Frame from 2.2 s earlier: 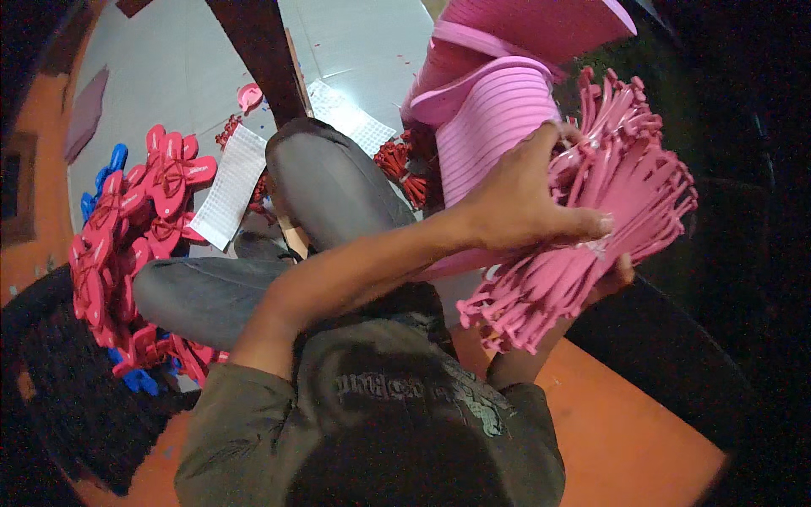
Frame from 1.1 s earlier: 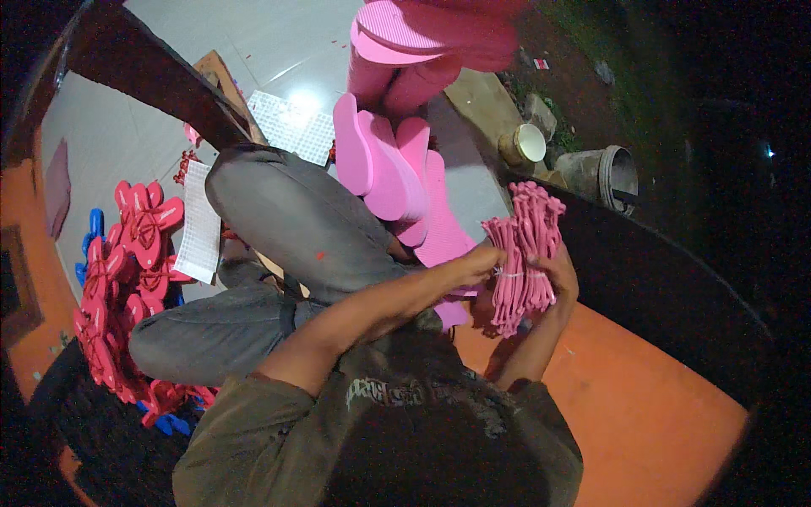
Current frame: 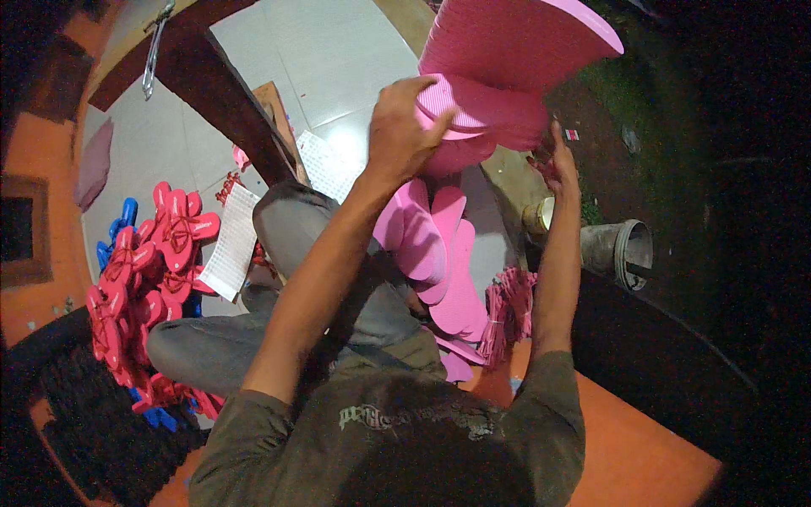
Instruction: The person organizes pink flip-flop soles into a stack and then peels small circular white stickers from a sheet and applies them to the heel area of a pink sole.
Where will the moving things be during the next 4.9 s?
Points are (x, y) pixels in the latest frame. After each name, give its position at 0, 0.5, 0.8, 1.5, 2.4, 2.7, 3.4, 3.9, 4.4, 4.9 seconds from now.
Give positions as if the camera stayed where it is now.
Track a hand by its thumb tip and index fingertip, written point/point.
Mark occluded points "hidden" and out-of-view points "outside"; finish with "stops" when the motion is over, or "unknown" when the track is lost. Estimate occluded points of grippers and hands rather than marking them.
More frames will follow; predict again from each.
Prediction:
pink flip-flop sole: (482, 120) (482, 126) (477, 132) (247, 281) (239, 274) (230, 290) (262, 267) (290, 246) (277, 247) (265, 248)
pink flip-flop sole: hidden (484, 122) (479, 127) (262, 264) (263, 258) (250, 273) (283, 239) (336, 166) (285, 232) (195, 233)
pink flip-flop sole: hidden (485, 116) (480, 121) (270, 251) (281, 250) (302, 236) (300, 217) (367, 160) (310, 232) (329, 201)
pink flip-flop sole: (482, 104) (485, 109) (482, 114) (281, 236) (301, 237) (328, 212) (314, 195) (398, 154) (337, 233) (351, 200)
left hand: (458, 118)/(437, 92) (459, 142)/(456, 96) (458, 138)/(453, 90) (233, 265)/(268, 225) (268, 271)/(272, 238) (239, 279)/(259, 248) (264, 282)/(270, 248) (286, 249)/(284, 236) (258, 207)/(271, 201) (186, 227)/(183, 227)
right hand: (550, 132)/(540, 132) (539, 126)/(529, 127) (538, 129)/(526, 130) (346, 329)/(323, 299) (300, 294)/(297, 227) (318, 268)/(319, 231) (293, 281)/(305, 217) (392, 181)/(374, 168) (329, 240)/(324, 230) (340, 203)/(338, 195)

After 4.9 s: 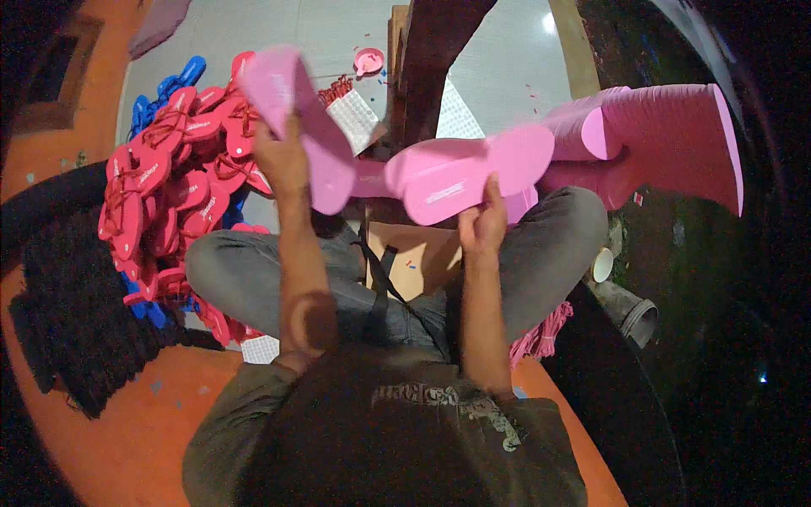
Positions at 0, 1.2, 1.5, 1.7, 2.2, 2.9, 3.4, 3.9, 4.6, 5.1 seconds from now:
pink flip-flop sole: (302, 129) (263, 144) (272, 159) (244, 165) (176, 217) (177, 215) (237, 169) (236, 173) (353, 182) (592, 186)
pink flip-flop sole: (463, 165) (401, 185) (398, 185) (398, 187) (414, 177) (394, 187) (394, 197) (388, 181) (405, 217) (405, 217)
pink flip-flop sole: (479, 174) (401, 178) (399, 177) (397, 180) (389, 194) (388, 178) (421, 187) (400, 182) (418, 177) (408, 179)
left hand: (295, 118)/(286, 116) (229, 128)/(229, 123) (236, 128)/(234, 123) (205, 146)/(201, 138) (140, 213)/(139, 197) (137, 213)/(138, 194) (208, 160)/(206, 158) (204, 161)/(199, 153) (307, 127)/(318, 121) (400, 201)/(400, 157)
right hand: (483, 177)/(478, 165) (397, 200)/(389, 208) (395, 191)/(410, 172) (394, 196)/(399, 158) (398, 208)/(390, 201) (390, 200)/(381, 154) (434, 174)/(418, 169) (415, 195)/(402, 190) (378, 202)/(389, 173) (600, 205)/(591, 188)

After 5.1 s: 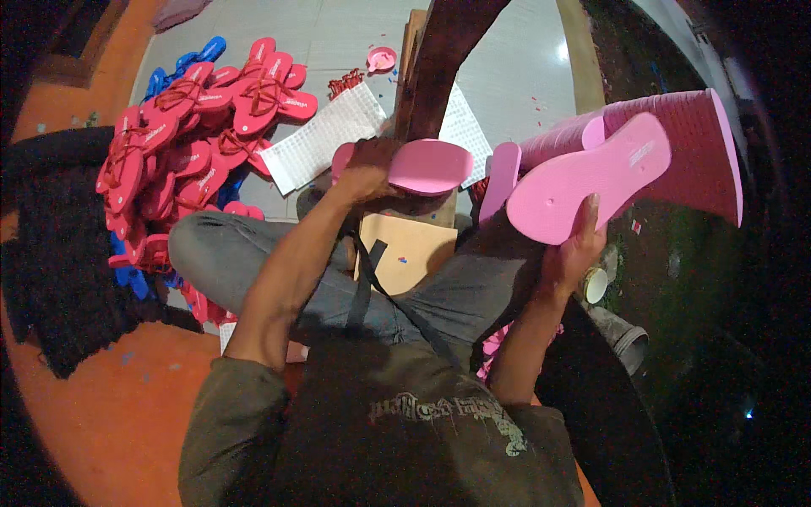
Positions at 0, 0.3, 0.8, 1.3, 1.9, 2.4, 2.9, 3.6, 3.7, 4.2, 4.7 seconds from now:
pink flip-flop sole: (589, 180) (589, 181) (413, 181) (385, 128) (347, 103) (370, 118) (374, 114) (403, 142) (407, 147) (408, 170) (416, 155)
pink flip-flop sole: (405, 166) (408, 168) (388, 161) (388, 161) (384, 165) (397, 170) (404, 178) (393, 166) stops
left hand: (396, 194)/(400, 151) (399, 191)/(402, 144) (373, 130)/(369, 112) (320, 126)/(323, 124) (266, 109)/(275, 109) (308, 106)/(307, 104) (303, 108)/(312, 112) (345, 124)/(335, 123) (349, 129)/(340, 127) (379, 167)/(365, 129) (419, 183)/(407, 124)
right hand: (598, 198)/(589, 184) (596, 202)/(586, 187) (439, 194)/(447, 165) (447, 121)/(456, 116) (439, 169)/(448, 161) (447, 180)/(456, 173) (449, 182)/(463, 191) (461, 157)/(467, 156) (459, 164)/(468, 162) (458, 186)/(469, 186) (442, 161)/(447, 155)

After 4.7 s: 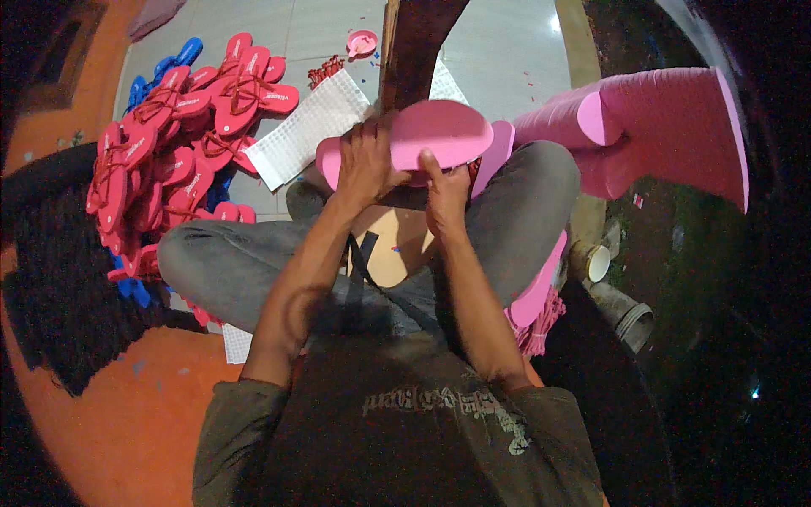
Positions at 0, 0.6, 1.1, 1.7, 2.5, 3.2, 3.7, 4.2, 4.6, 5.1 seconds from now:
pink flip-flop sole: (405, 142) (469, 179) (673, 135) (733, 140) stops
stack of pink soles: (497, 152) (497, 152) (497, 152) (497, 152) (497, 152) (513, 210) (492, 195) (598, 148) (415, 178) (513, 131)
left hand: (410, 172)/(394, 111) (461, 167)/(458, 137) (470, 186)/(480, 149) (458, 163)/(442, 138) (423, 142)/(408, 127) (392, 186)/(384, 132) (374, 161)/(370, 133) (399, 177)/(383, 117) (383, 198)/(392, 160) (525, 221)/(491, 123)
right hand: (433, 149)/(439, 141) (484, 173)/(516, 135) (650, 209)/(692, 150) (732, 179)/(742, 130) (603, 171)/(621, 133) (496, 214)/(523, 198) (472, 201)/(517, 190) (549, 235)/(631, 192) (450, 258)/(474, 186) (600, 236)/(588, 209)

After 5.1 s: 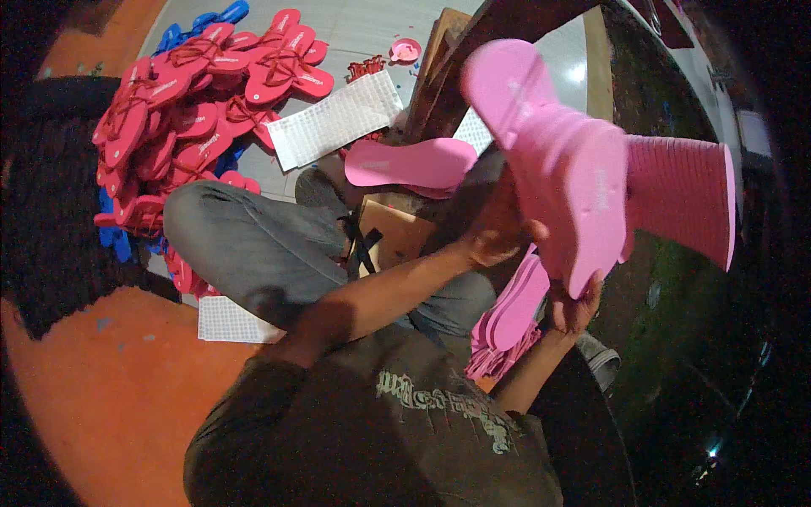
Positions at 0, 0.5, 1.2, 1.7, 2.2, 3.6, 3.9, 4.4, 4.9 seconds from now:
pink flip-flop sole: (416, 179) (416, 179) (416, 179) (416, 179) hidden (412, 177) (408, 213) (422, 210) (422, 210)
pink flip-flop sole: (412, 171) (412, 171) (412, 171) (412, 171) hidden (424, 168) (423, 202) (440, 156) (449, 181)
pink flip-flop sole: (411, 162) (411, 162) (411, 162) (413, 161) (444, 170) (420, 261) stops
stack of pink soles: (558, 165) (547, 118) (409, 196) (367, 99) (365, 103) (412, 111) (411, 103) (418, 109) (448, 141)
left hand: (549, 243)/(531, 154) (523, 193)/(520, 159) (401, 183)/(419, 160) (344, 79)/(349, 62) (341, 74)/(351, 65) (382, 91)/(385, 80) (382, 82)/(384, 70) (379, 86)/(383, 70) (423, 122)/(430, 109)
right hand: (597, 273)/(588, 249) (593, 229)/(574, 200) (469, 184)/(467, 156) (455, 167)/(463, 172) (495, 162)/(492, 159) (445, 179)/(465, 158) (426, 223)/(440, 175) (425, 191)/(446, 145) (447, 186)/(468, 152)

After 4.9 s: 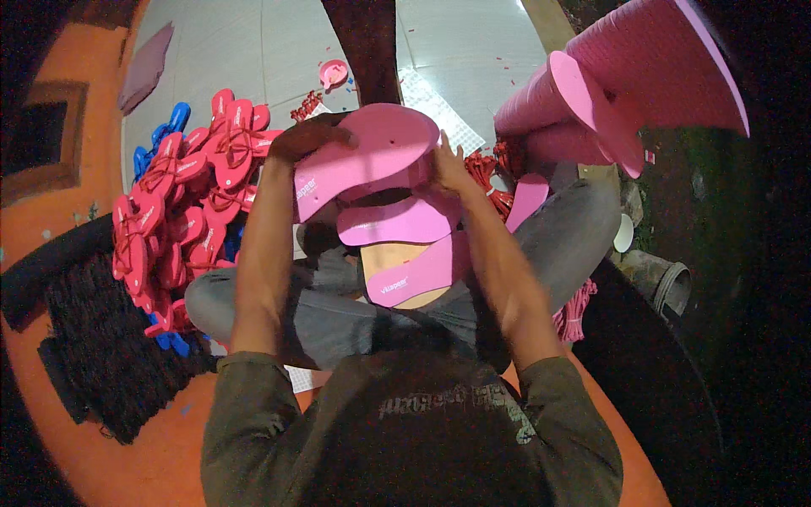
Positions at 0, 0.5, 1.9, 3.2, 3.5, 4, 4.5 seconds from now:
pink flip-flop sole: (422, 270) (422, 270) (406, 244) (375, 229) stops
stack of pink soles: (365, 155) (394, 165) (377, 172) stops
thick stack of pink soles: (527, 200) (527, 200) (527, 200) (536, 261) (526, 256) (522, 256) (568, 279)
left hand: (351, 142)/(360, 122) (413, 161)/(420, 153) (365, 252)/(349, 249) (467, 270)/(446, 291) (473, 266)/(456, 286) (475, 296)/(472, 285) (525, 251)/(541, 230)
right hand: (425, 178)/(428, 136) (443, 140)/(449, 150) (459, 225)/(467, 226) (547, 264)/(540, 250) (525, 254)/(532, 238) (525, 259)/(520, 244) (578, 294)/(574, 274)

